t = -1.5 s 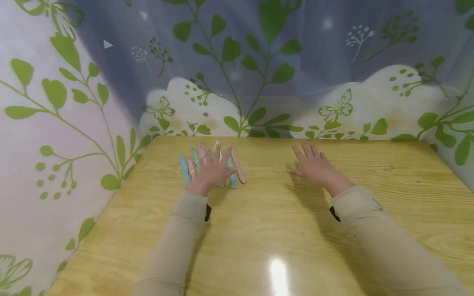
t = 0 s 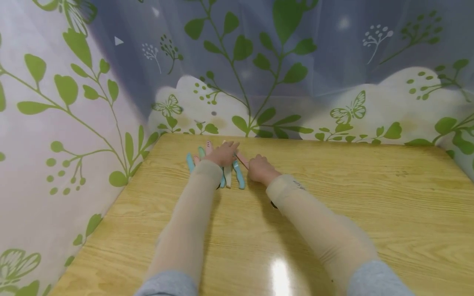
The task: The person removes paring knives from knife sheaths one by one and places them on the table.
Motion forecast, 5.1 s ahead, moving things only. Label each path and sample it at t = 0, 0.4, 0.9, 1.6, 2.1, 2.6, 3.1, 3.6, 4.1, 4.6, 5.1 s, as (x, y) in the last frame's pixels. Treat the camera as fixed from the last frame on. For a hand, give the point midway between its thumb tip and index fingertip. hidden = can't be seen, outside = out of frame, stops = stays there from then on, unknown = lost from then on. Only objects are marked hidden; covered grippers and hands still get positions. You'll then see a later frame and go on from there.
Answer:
pink-handled paring knife: (247, 167) (253, 163) (259, 162) (279, 161) (290, 167) (306, 178) (309, 183) stops
pink knife sheath: (241, 157) (245, 157) (251, 158) (267, 160) (281, 166) (295, 177) (297, 182) (296, 183) stops
left hand: (239, 150) (243, 153) (250, 156) (265, 164) (280, 169) (294, 178) (296, 184) (295, 184) stops
right hand: (248, 166) (251, 163) (262, 164) (278, 163) (289, 168) (303, 179) (306, 185) stops

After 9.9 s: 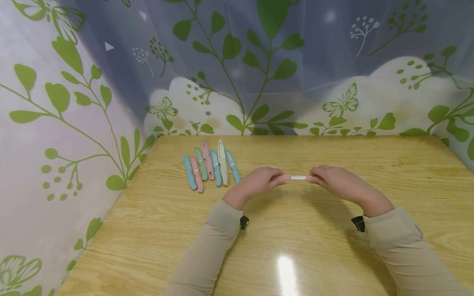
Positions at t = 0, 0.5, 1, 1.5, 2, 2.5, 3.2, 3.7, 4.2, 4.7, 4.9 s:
pink-handled paring knife: (307, 178) (309, 177) (310, 177) (319, 169) (321, 156) (312, 154) (297, 158) stops
pink knife sheath: (284, 177) (282, 176) (281, 176) (273, 173) (273, 164) (278, 152) hidden hidden hidden hidden hidden
left hand: (284, 179) (281, 179) (282, 177) (275, 174) (274, 163) (274, 155) (274, 161) stops
right hand: (307, 181) (309, 181) (311, 181) (317, 172) (320, 162) (310, 161) (298, 165) (294, 167) stops

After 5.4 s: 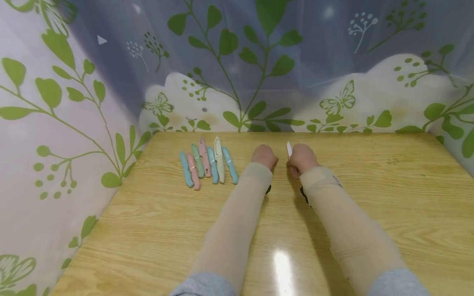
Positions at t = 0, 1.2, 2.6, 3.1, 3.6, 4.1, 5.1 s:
blue-handled paring knife: (233, 173) hidden hidden hidden (241, 148) (245, 148) (270, 161)
blue knife sheath: (227, 155) (227, 155) (236, 152) (241, 148) (247, 141) (257, 139) (287, 157)
left hand: (271, 158) (246, 155) (240, 169) (240, 164) (238, 154) (243, 152) (268, 163)

